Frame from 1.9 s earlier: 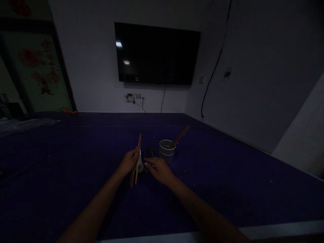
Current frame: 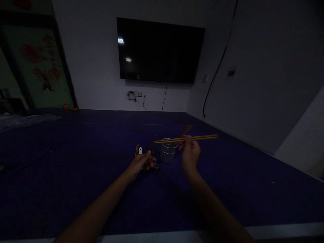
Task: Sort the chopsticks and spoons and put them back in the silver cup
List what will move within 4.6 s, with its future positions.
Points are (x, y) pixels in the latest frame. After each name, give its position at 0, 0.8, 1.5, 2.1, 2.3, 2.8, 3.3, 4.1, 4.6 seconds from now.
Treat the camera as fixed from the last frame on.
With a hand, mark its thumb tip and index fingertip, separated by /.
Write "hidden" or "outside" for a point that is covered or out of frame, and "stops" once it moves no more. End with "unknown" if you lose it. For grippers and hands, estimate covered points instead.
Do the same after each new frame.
wooden chopstick pair: (136, 154) (136, 154) (136, 154) (136, 154) (136, 154) (136, 154) (135, 163) (134, 163) (135, 157)
left hand: (151, 150)/(155, 162) (148, 148)/(154, 164) (146, 147)/(155, 163) (139, 143)/(148, 157) (131, 141)/(142, 153) (125, 141)/(132, 152) (137, 154)/(134, 155) stops
right hand: (189, 136)/(182, 138) (185, 137)/(181, 141) (175, 140)/(176, 144) (179, 140)/(175, 145) (178, 141)/(173, 145) (177, 141)/(174, 145) (156, 155)/(154, 158) (145, 169)/(144, 170) (145, 169)/(144, 171)

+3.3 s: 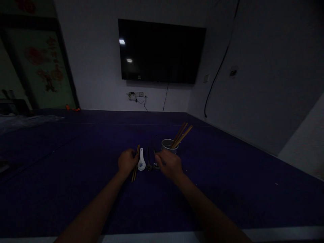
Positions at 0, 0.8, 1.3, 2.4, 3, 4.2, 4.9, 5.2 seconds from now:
wooden chopstick pair: (136, 163) (135, 163) (135, 157) (136, 156) (135, 156) (129, 162) (152, 148) (162, 151)
left hand: (138, 155)/(135, 155) (138, 156)/(137, 154) (137, 156)/(136, 156) (138, 156)/(132, 160) (137, 156)/(132, 156) (132, 156)/(128, 160) (148, 154)/(145, 156) (155, 160)/(152, 161)
right hand: (157, 156)/(155, 159) (146, 169)/(145, 170) (146, 169)/(145, 171) (146, 168)/(146, 170) (147, 167)/(147, 168) (148, 166)/(147, 167) (152, 157)/(149, 153) (156, 152)/(152, 157)

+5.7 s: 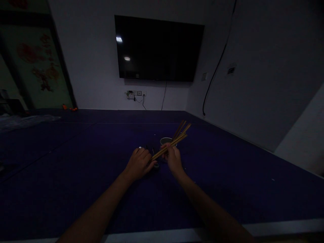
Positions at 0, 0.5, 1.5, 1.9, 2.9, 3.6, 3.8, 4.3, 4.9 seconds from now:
wooden chopstick pair: (169, 147) (173, 145) (192, 139) (186, 138) (182, 137) stops
left hand: (155, 161)/(150, 162) (150, 157)/(146, 159) (150, 159)/(152, 155) (151, 160)/(151, 159) (151, 161)/(152, 159) (150, 161)/(151, 160) stops
right hand: (167, 143)/(161, 149) (178, 139)/(170, 143) (191, 136)/(184, 138) (183, 136)/(177, 140) (176, 138)/(182, 137) (174, 139)/(174, 145) (176, 139)/(173, 147) (177, 138)/(174, 144) (176, 139)/(174, 143)

